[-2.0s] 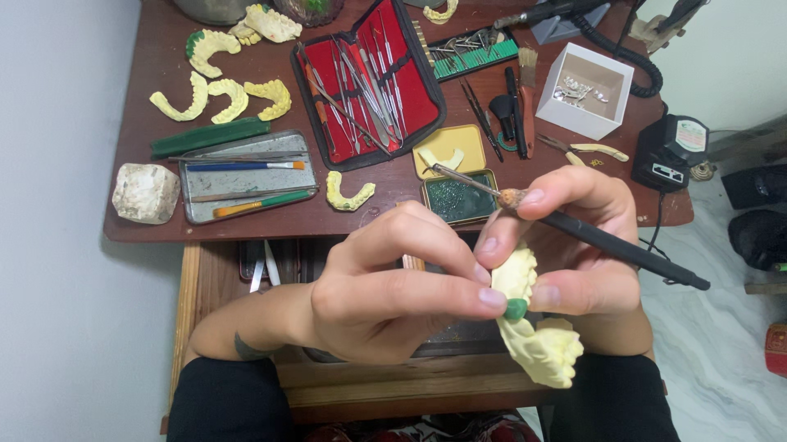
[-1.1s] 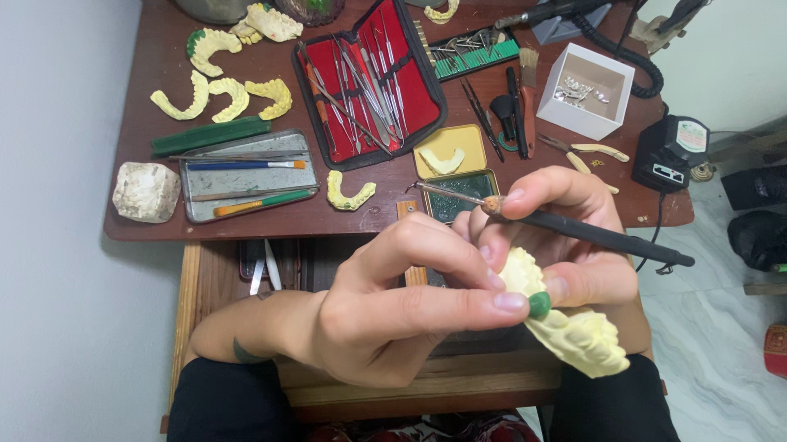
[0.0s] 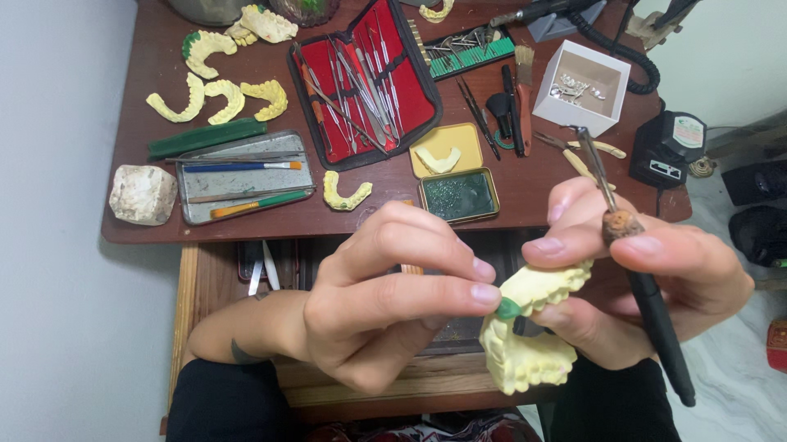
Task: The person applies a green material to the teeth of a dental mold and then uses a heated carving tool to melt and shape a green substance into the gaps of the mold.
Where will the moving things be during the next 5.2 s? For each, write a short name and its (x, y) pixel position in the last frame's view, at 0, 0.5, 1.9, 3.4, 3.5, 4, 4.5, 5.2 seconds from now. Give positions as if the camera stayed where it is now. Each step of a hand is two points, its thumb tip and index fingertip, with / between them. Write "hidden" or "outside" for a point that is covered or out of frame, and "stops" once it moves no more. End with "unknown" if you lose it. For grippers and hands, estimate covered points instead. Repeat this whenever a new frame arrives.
yellow dental mold with green wax: (519, 322) (502, 321) (492, 312) (486, 298) (480, 294) (471, 276) (469, 275) (464, 278)
black-handled heated carving tool: (633, 258) (619, 283) (604, 292) (608, 304) (610, 309) (632, 278) (628, 290) (620, 298)
left hand: (440, 297)/(483, 295) (441, 306)/(467, 295) (454, 304)/(472, 287) (452, 317)/(450, 292) (440, 314)/(438, 288) (439, 352)/(461, 354) (474, 331)/(469, 330) (466, 333)/(462, 332)
right hand: (550, 308)/(628, 248) (525, 324)/(605, 277) (515, 318)/(589, 288) (500, 309)/(597, 322) (493, 309)/(600, 330) (539, 318)/(631, 295) (519, 313)/(626, 311) (515, 315)/(615, 318)

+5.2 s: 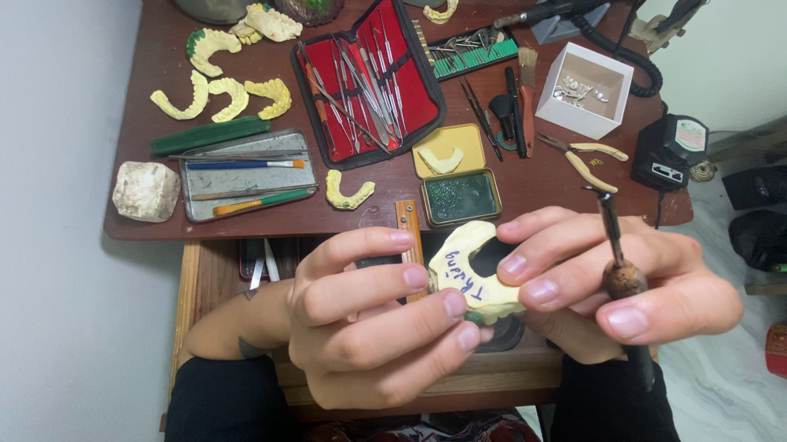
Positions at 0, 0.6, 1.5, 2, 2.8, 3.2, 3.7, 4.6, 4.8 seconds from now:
yellow dental mold with green wax: (472, 276) (494, 281) (457, 282) (485, 279) (479, 277) (473, 263) (460, 279) (457, 297) (457, 291)
black-handled heated carving tool: (628, 297) (638, 285) (586, 271) (605, 325) (596, 312) (587, 300) (588, 299) (579, 310) (578, 302)
left hand: (474, 331)/(471, 330) (460, 315)/(474, 315) (425, 378)/(437, 378) (420, 401)/(426, 392) (427, 388)/(435, 388) (425, 371)/(445, 345) (407, 398)/(441, 322) (391, 411)/(411, 400) (391, 383)/(413, 382)
right hand: (522, 314)/(624, 317) (554, 331)/(629, 300) (509, 323)/(562, 265) (543, 334)/(590, 354) (499, 324)/(577, 332) (484, 302)/(559, 312) (514, 319)/(567, 315) (502, 332)/(561, 332) (496, 317)/(559, 320)

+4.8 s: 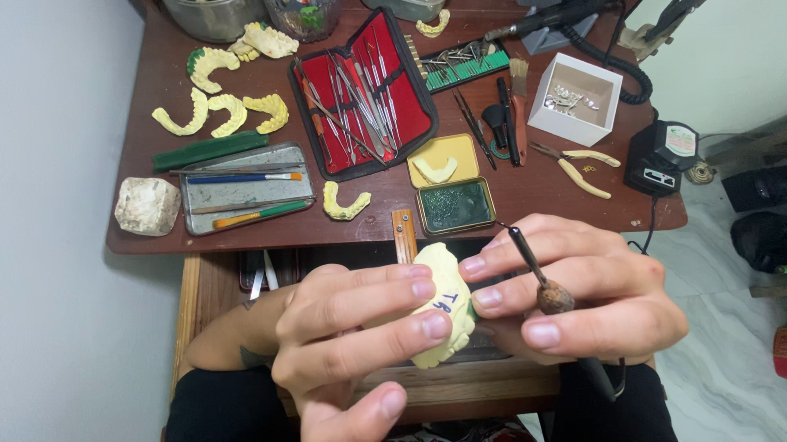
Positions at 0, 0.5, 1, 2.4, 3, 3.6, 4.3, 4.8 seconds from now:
yellow dental mold with green wax: (445, 301) (445, 284) (447, 268) (448, 305) (441, 309) (455, 300) (461, 288) (471, 270)
black-handled heated carving tool: (562, 311) (563, 306) (556, 300) (561, 323) (552, 329) (553, 339) (549, 319) (563, 301)
left hand: (382, 393)/(402, 391) (403, 331)/(392, 342) (422, 329)/(429, 319) (420, 333)/(411, 345) (408, 333)/(398, 336) (418, 326)/(419, 327) (477, 345)/(449, 285) (463, 304)/(460, 266)
right hand: (484, 326)/(543, 328) (477, 314)/(538, 320) (482, 303)/(527, 309) (484, 334)/(533, 335) (484, 343)/(523, 351) (520, 352)/(528, 355) (513, 335)/(524, 339) (513, 305)/(530, 312)

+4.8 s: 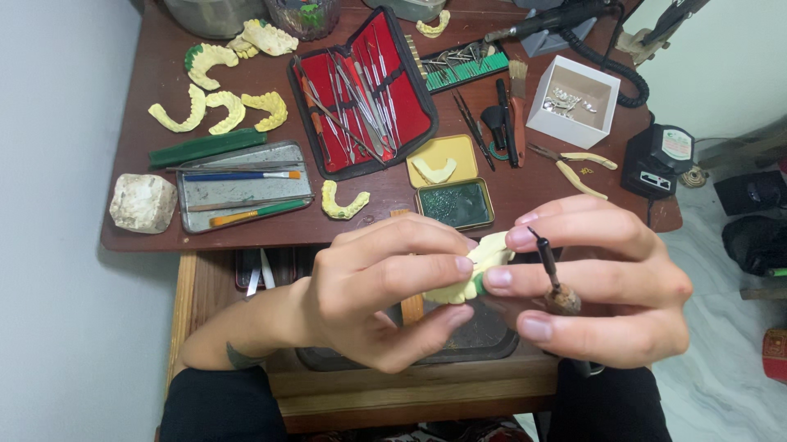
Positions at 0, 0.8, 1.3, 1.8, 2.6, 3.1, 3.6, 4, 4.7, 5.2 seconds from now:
yellow dental mold with green wax: (473, 273) (473, 267) (466, 283) (466, 317) (462, 356) (460, 368) (458, 377) (459, 356) (465, 323) (470, 332)
black-handled heated carving tool: (566, 304) (591, 327) (606, 297) (602, 299) (590, 317) (590, 331) (592, 334) (587, 318) (587, 289) (587, 296)
left hand: (465, 306)/(463, 268) (489, 334)/(466, 302) (461, 336)/(467, 329) (465, 339)/(472, 345) (445, 314)/(452, 365) (458, 298)/(447, 373) (450, 301)/(453, 367) (460, 301)/(453, 362) (442, 292)/(446, 325) (458, 309)/(455, 337)
right hand: (515, 308)/(533, 316) (554, 338)/(562, 344) (513, 314)/(588, 309) (518, 340)/(574, 293) (504, 367)/(553, 319) (503, 384)/(561, 350) (504, 387)/(558, 352) (501, 368)/(543, 320) (507, 336)/(541, 287) (506, 350)/(540, 293)

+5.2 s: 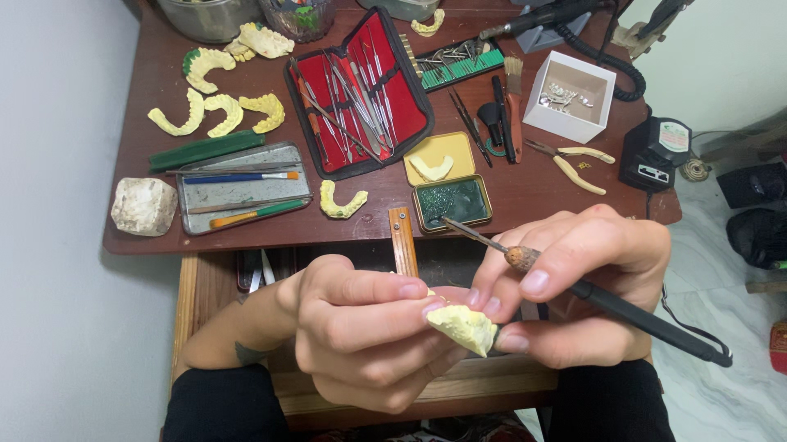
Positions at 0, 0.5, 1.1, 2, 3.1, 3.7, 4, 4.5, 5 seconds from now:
yellow dental mold with green wax: (462, 327) (453, 321) (450, 319) (483, 280) (446, 270) (441, 343) (435, 334) (429, 315) (433, 329)
black-handled heated carving tool: (575, 287) (596, 304) (575, 301) (609, 266) (566, 295) (576, 299) (576, 292) (572, 290) (579, 305)
left hand: (451, 304)/(449, 332) (445, 311)/(451, 334) (447, 309)/(448, 335) (451, 324)/(489, 303) (456, 337)/(471, 329) (458, 330)/(457, 287) (456, 348)/(458, 281) (462, 332)/(461, 265) (457, 342)/(445, 284)
right hand: (498, 343)/(528, 285) (512, 335)/(582, 322) (490, 343)/(546, 308) (519, 307)/(574, 253) (473, 328)/(507, 274) (490, 319)/(544, 302) (488, 312)/(543, 295) (481, 291)/(532, 284) (490, 315)/(544, 304)

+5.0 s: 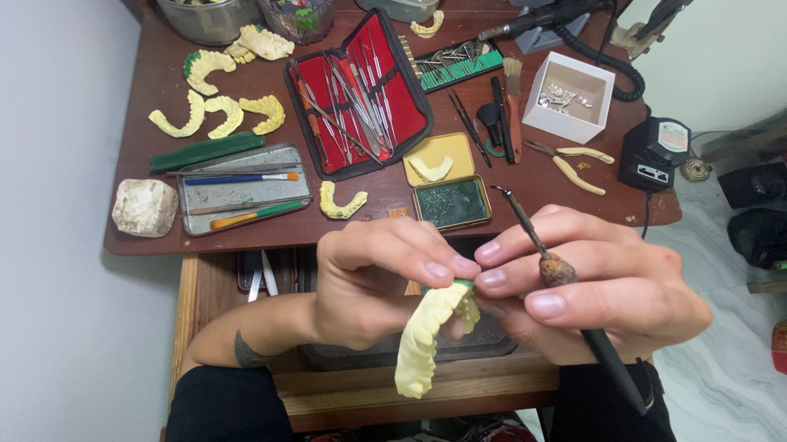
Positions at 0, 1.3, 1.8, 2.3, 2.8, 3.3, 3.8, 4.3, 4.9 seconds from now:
yellow dental mold with green wax: (430, 324) (436, 342) (423, 326) (415, 292) (428, 316) (428, 320) (428, 327) (442, 310) (459, 336)
black-handled heated carving tool: (575, 300) (581, 307) (582, 295) (580, 283) (574, 274) (580, 274) (579, 281) (578, 259) (594, 292)
left hand: (455, 338)/(442, 280) (457, 327)/(448, 298) (459, 341)/(448, 283) (449, 319)/(443, 256) (458, 335)/(450, 273) (456, 341)/(452, 278) (452, 329)/(454, 285) (456, 281)/(460, 271) (450, 311)/(474, 310)
right hand: (487, 311)/(540, 299) (493, 316)/(551, 310) (491, 311)/(551, 299) (495, 298)/(554, 285) (489, 290)/(538, 264) (500, 293)/(540, 261) (491, 310)/(540, 274) (486, 269)/(538, 235) (510, 300)/(573, 309)

